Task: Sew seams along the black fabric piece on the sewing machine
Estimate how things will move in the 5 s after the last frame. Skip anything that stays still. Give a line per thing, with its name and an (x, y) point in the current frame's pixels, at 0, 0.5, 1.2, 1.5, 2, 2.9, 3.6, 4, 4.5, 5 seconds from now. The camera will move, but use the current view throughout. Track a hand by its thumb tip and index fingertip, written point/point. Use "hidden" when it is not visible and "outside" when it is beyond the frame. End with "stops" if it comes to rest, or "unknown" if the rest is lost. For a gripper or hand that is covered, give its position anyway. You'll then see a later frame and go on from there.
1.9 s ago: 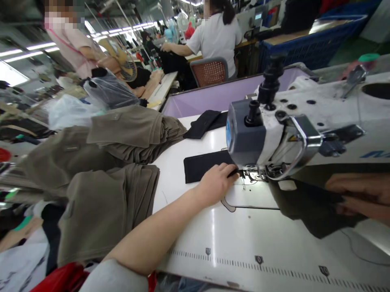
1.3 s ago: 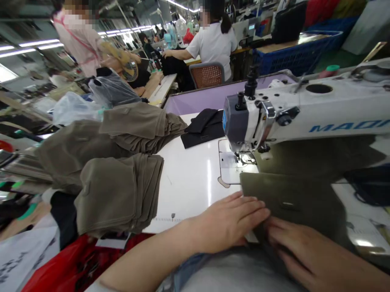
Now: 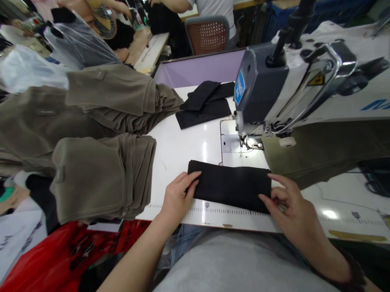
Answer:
black fabric piece with olive-looking inner side: (230, 186) (229, 187) (230, 186) (228, 185) (228, 185) (233, 190) (229, 187) (229, 184) (228, 184) (224, 150)
left hand: (195, 181)/(199, 172) (196, 182)/(201, 177) (197, 180)/(202, 175) (198, 179)/(202, 174) (198, 179)/(202, 174) (196, 181)/(201, 175) (208, 183)/(215, 177) (231, 195)/(221, 168) (212, 192)/(199, 161) (230, 157)/(223, 138)
right hand: (264, 196)/(267, 179) (265, 200)/(260, 197) (264, 196)/(259, 191) (264, 196)/(258, 190) (264, 196)/(258, 190) (260, 205)/(261, 192) (255, 194)/(252, 187) (234, 203)/(227, 188) (234, 204)/(223, 185) (248, 182)/(239, 175)

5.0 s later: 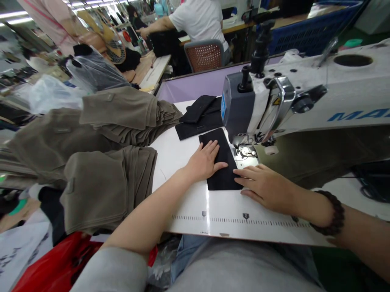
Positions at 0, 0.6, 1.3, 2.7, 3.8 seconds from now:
black fabric piece with olive-looking inner side: (219, 159) (224, 150) (224, 148) (222, 138) (219, 132)
left hand: (225, 166)/(218, 147) (238, 172)/(233, 153) (237, 169)/(233, 152) (232, 165)/(234, 161) (232, 157)/(233, 153)
right hand: (241, 189)/(234, 183) (245, 178)/(239, 170) (244, 177)/(238, 167) (243, 172)/(239, 163) (242, 169)/(240, 161)

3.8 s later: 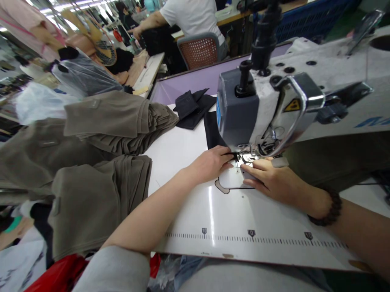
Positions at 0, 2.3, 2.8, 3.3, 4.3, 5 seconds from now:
black fabric piece with olive-looking inner side: (218, 136) (210, 178) (209, 179) (208, 179) (206, 163) (206, 152)
left hand: (234, 164)/(235, 159) (247, 196)/(245, 174) (247, 197)/(244, 174) (246, 195)/(245, 174) (234, 180)/(239, 173) (233, 162)/(236, 161)

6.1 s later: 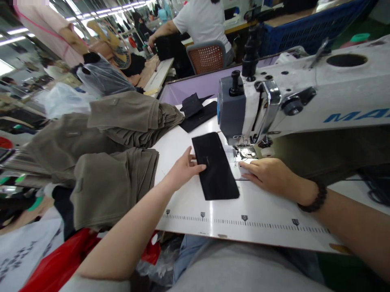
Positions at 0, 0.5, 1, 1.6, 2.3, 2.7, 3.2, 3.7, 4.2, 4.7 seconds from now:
black fabric piece with olive-looking inner side: (215, 165) (221, 156) (222, 147) (223, 148) (223, 147) (223, 145) (219, 134) (218, 133) (208, 164) (209, 169)
left hand: (200, 162)/(195, 146) (235, 184)/(232, 166) (232, 172)/(233, 157) (232, 172)/(233, 157) (231, 172)/(235, 166) (230, 171)/(235, 168) (231, 158)/(234, 156) (232, 157)/(234, 156) (230, 181)/(230, 170) (234, 185)/(237, 179)
right hand: (243, 173)/(240, 166) (246, 181)/(242, 176) (244, 173)/(242, 166) (244, 173)/(242, 167) (243, 178)/(241, 171) (242, 177)/(241, 169) (240, 171)/(240, 164) (241, 170)/(240, 163) (245, 178)/(242, 171) (244, 188)/(243, 182)

